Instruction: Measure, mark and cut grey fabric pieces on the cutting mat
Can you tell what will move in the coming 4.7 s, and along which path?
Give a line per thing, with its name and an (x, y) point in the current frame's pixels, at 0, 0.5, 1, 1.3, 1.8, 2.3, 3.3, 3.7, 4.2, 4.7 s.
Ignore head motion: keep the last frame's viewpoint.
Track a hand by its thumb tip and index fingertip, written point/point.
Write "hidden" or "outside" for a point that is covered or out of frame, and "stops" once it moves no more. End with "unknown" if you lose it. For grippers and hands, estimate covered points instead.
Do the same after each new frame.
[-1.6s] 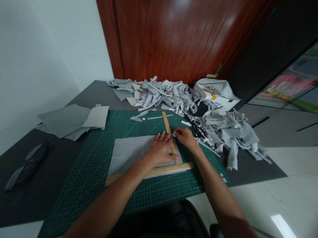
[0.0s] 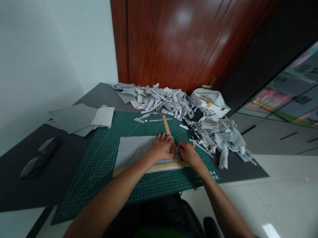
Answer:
blue tailor's chalk: (177, 149) (179, 155) (175, 138) (173, 137) (174, 142) (179, 155) (179, 157) (180, 155) (177, 149) (181, 159)
right hand: (178, 148)/(178, 152) (180, 154)/(180, 157) (176, 137)/(174, 137) (174, 135)/(172, 136) (176, 141)/(175, 143) (181, 155)/(180, 157) (180, 157)/(178, 158) (180, 153)/(177, 155) (178, 149)/(175, 150) (182, 156)/(178, 159)

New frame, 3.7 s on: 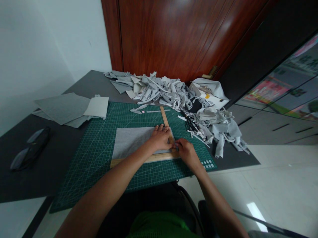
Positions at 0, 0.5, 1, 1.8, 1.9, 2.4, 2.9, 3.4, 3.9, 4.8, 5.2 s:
blue tailor's chalk: (177, 145) (175, 140) (178, 149) (179, 151) (182, 148) (198, 140) hidden hidden hidden hidden hidden
left hand: (173, 147)/(171, 130) (172, 147)/(171, 130) (174, 147)/(171, 130) (174, 147)/(171, 129) (174, 147)/(172, 130) (174, 146)/(171, 130) (173, 146)/(172, 130) (175, 143)/(174, 127) (179, 157)/(176, 140) (162, 162)/(143, 146) (153, 160)/(135, 142)
right hand: (178, 144)/(174, 146) (176, 140)/(172, 141) (179, 147)/(175, 150) (180, 147)/(178, 151) (183, 144)/(179, 146) (199, 132)/(199, 136) (184, 156)/(182, 149) (181, 160)/(182, 152) (181, 158)/(181, 154) unknown

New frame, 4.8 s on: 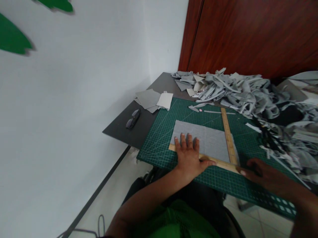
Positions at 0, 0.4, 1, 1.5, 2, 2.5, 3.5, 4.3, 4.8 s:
left hand: (215, 161)/(196, 138) (205, 155)/(189, 132) (194, 142)/(177, 126) (218, 165)/(212, 143) (215, 165)/(208, 159) (215, 164)/(208, 160) (213, 161)/(209, 157) stops

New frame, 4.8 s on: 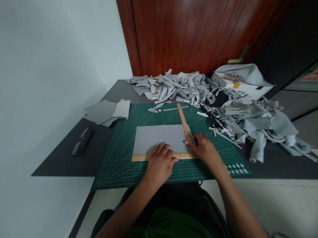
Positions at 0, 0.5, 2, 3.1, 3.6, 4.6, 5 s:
wooden ruler: (186, 127) (185, 125) (168, 121) (166, 132) (166, 131) stops
right hand: (187, 142)/(192, 139) (198, 140)/(201, 141) (193, 119)/(200, 124) (189, 130)/(193, 129) (188, 130)/(192, 130) (194, 129)/(195, 128) (192, 128)/(194, 128)

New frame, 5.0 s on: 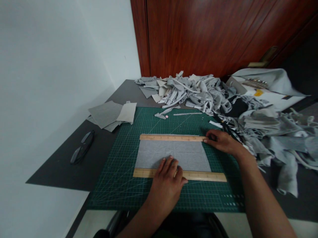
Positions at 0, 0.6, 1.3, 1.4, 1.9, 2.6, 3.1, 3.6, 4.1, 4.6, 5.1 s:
left hand: (186, 181)/(182, 171) (186, 180)/(183, 171) (185, 177)/(183, 173) (186, 177)/(184, 172) (181, 175)/(183, 172) (184, 176)/(184, 172) (185, 177)/(185, 173) (185, 176)/(185, 172) (185, 178)/(185, 173) (185, 179)/(185, 176) (181, 179)/(184, 178)

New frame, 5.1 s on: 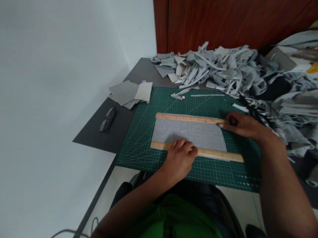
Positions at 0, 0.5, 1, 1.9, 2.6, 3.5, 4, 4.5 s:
left hand: (192, 154)/(196, 154) (194, 155)/(195, 154) (201, 159)/(194, 155) (197, 120)/(194, 123) (196, 127)/(197, 120) (203, 135)/(198, 120) (198, 131)/(198, 119) (201, 131)/(199, 122)
right hand: (219, 125)/(226, 123) (218, 125)/(226, 123) (207, 135)/(214, 133) (204, 153)/(204, 143) (204, 153)/(202, 141) (206, 154)/(199, 143) (206, 153)/(198, 143) unknown

